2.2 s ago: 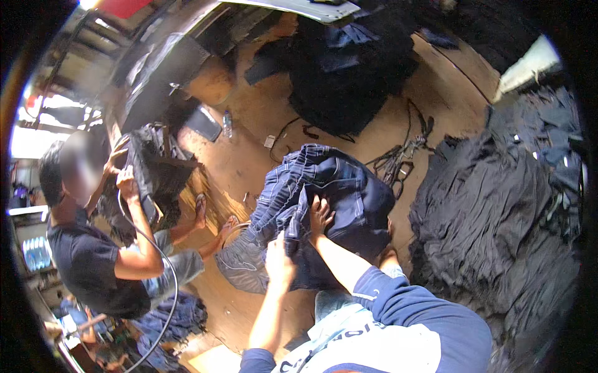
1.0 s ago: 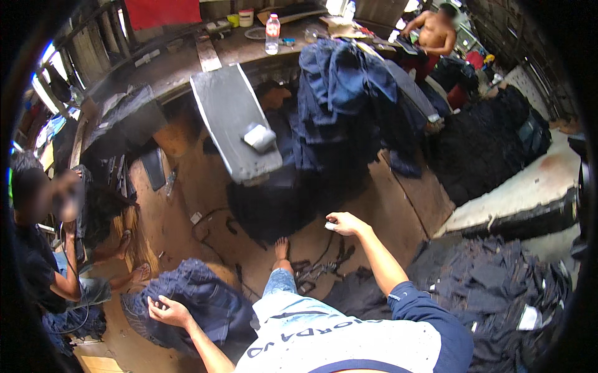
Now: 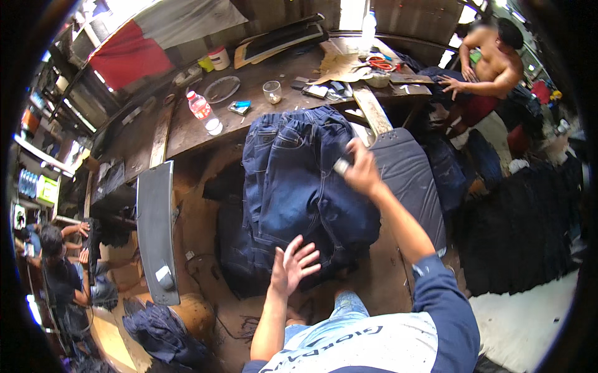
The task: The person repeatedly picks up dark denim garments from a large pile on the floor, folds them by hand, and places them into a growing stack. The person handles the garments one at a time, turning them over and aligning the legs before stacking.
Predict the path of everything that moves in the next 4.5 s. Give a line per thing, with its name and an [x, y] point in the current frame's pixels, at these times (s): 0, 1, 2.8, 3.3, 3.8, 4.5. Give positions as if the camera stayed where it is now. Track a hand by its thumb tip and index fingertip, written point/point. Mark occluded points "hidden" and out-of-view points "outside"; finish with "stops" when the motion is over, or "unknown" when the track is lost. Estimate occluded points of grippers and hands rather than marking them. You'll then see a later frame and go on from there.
dark blue denim shorts: [308, 177] [307, 313] [311, 347] hidden hidden hidden
dark blue denim shorts: hidden [291, 175] [283, 277] outside [267, 361] [293, 332]
dark blue denim shorts: hidden hidden [304, 170] [304, 170] [304, 170] [297, 181]
left hand: [274, 250]/[301, 239] [319, 349]/[307, 336] [302, 363]/[304, 351] outside outside [329, 351]/[331, 351]
right hand: [338, 164]/[348, 144] [315, 196]/[313, 181] [315, 321]/[309, 321] outside [363, 368]/[356, 372] [336, 176]/[336, 162]

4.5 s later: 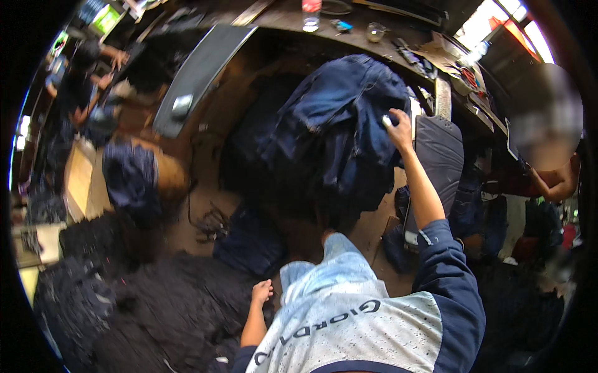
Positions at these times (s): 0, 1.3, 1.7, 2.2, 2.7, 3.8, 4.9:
dark blue denim shorts: [346, 112] [286, 169] [267, 210] [275, 223] hidden hidden hidden
dark blue denim shorts: hidden [377, 86] [361, 105] [346, 120] [310, 138] [290, 213] [287, 228]
dark blue denim shorts: hidden hidden hidden hidden [363, 95] [365, 97] [341, 118]
left hand: [269, 279]/[269, 281] [289, 176]/[290, 169] [269, 230]/[269, 221] [271, 232]/[273, 231] [275, 175]/[291, 177] [266, 243]/[276, 243] [268, 263]/[278, 265]
right hand: [385, 120]/[392, 111] [356, 117]/[358, 97] [361, 106]/[368, 101] [375, 102]/[386, 102] [314, 192]/[308, 188] [387, 82]/[398, 86] [391, 104]/[397, 111]

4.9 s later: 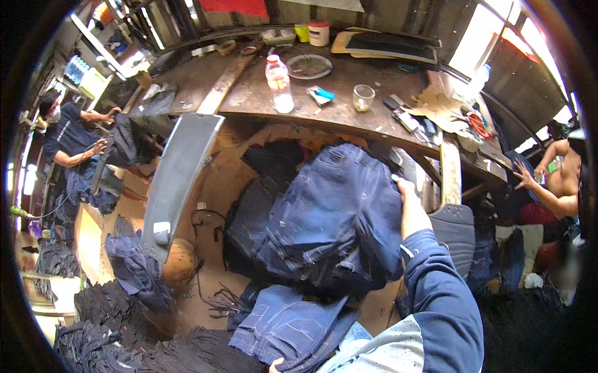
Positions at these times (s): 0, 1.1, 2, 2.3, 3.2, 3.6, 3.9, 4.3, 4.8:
dark blue denim shorts: [336, 210] [192, 353] [269, 327] [269, 327] hidden hidden hidden hidden hidden
dark blue denim shorts: hidden [340, 203] [340, 203] [344, 214] [281, 270] [274, 290] [269, 329] [271, 325] [272, 317]
dark blue denim shorts: hidden hidden hidden hidden [361, 201] [338, 215] [349, 215] [325, 224] [327, 225]
left hand: [274, 359]/[284, 360] outside/[186, 361] [280, 335]/[277, 332] [295, 239]/[309, 239] [257, 245]/[286, 245] [270, 324]/[259, 305] [264, 344]/[258, 332] [267, 342]/[260, 330] [274, 333]/[267, 320]
right hand: [391, 177]/[399, 181] outside [401, 200]/[408, 216] [386, 208]/[387, 208] [340, 228]/[337, 222] [372, 186]/[394, 193] [325, 230]/[331, 224] [362, 203]/[373, 203] [364, 202]/[376, 202]

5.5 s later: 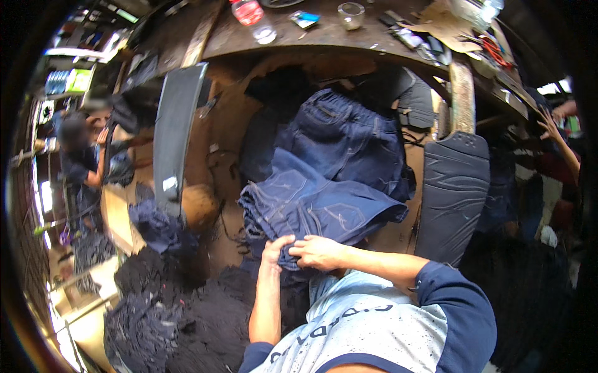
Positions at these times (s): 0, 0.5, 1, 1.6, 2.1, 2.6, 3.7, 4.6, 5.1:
dark blue denim shorts: [313, 210] [294, 253] [301, 262] [298, 252] [298, 254] hidden hidden hidden hidden
dark blue denim shorts: [346, 140] [333, 154] [340, 151] [332, 158] [330, 157] [303, 228] [299, 262] hidden hidden
dark blue denim shorts: hidden hidden hidden hidden hidden [343, 150] [324, 161] [302, 203] [234, 270]
left hand: [289, 238]/[290, 234] [276, 291]/[280, 284] [276, 289]/[280, 288] [282, 279]/[282, 275] [286, 271]/[285, 263] [288, 254]/[293, 259] [285, 284]/[289, 281] [280, 280]/[285, 274] [235, 322]/[225, 317]
right hand: [310, 270]/[307, 267] [365, 133]/[382, 136] [342, 155]/[348, 149] [369, 135]/[380, 132] [345, 173]/[350, 166] [299, 287]/[298, 283] [342, 147]/[347, 144] [299, 267]/[295, 263] [263, 334]/[256, 331]

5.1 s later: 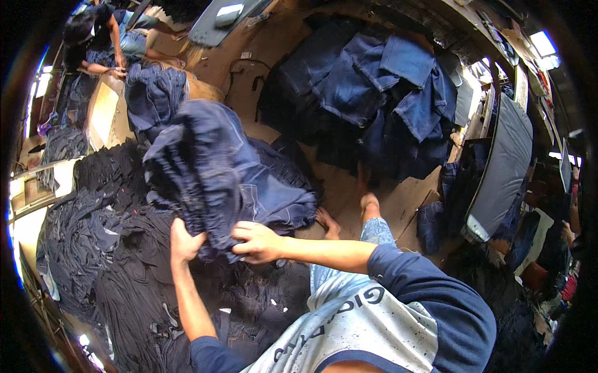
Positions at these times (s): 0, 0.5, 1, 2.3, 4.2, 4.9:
dark blue denim shorts: [220, 177] [270, 184] [270, 184] hidden hidden hidden
dark blue denim shorts: [397, 84] [397, 84] [397, 84] [336, 113] [318, 189] hidden
dark blue denim shorts: hidden hidden hidden [431, 61] [396, 47] [221, 199]
left hand: [209, 230]/[195, 219] [322, 259]/[316, 249] [326, 182]/[320, 177] [350, 98]/[349, 101] [315, 189]/[307, 183] [248, 239]/[235, 228]
right hand: [246, 259]/[240, 249] [373, 195]/[369, 187] [442, 79]/[452, 83] [442, 72]/[448, 81] [387, 102]/[391, 94] [277, 264]/[265, 252]

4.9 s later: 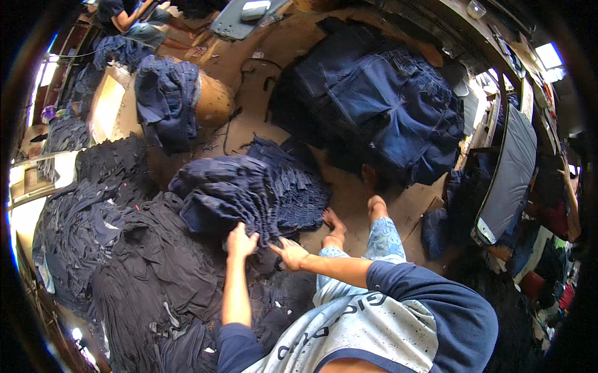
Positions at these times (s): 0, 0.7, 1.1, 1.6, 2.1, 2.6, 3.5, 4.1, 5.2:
dark blue denim shorts: [234, 196] [326, 134] [326, 134] [326, 134] [326, 134] [326, 134] [326, 134] [326, 134] hidden
dark blue denim shorts: [402, 112] [400, 97] [418, 81] [392, 101] [346, 138] [330, 193] hidden hidden hidden
dark blue denim shorts: hidden hidden [448, 104] [426, 90] [400, 97] [406, 88] [352, 122] [327, 202] hidden
dark blue denim shorts: hidden hidden hidden hidden hidden hidden [368, 49] [382, 85] [302, 136]
left hand: [259, 239]/[245, 227] [356, 162]/[349, 160] [404, 99]/[404, 102] [379, 108]/[380, 116] [320, 171]/[309, 163] [307, 204]/[299, 202] [344, 136]/[344, 146] [305, 239]/[302, 235] [266, 184]/[259, 171]
right hand: [287, 265]/[275, 252] [430, 98]/[441, 96] [410, 108]/[415, 93] [432, 116]/[434, 109] [435, 105]/[452, 102] [416, 90]/[424, 94] [367, 171]/[365, 165] [422, 85]/[441, 94] [282, 187]/[278, 181]

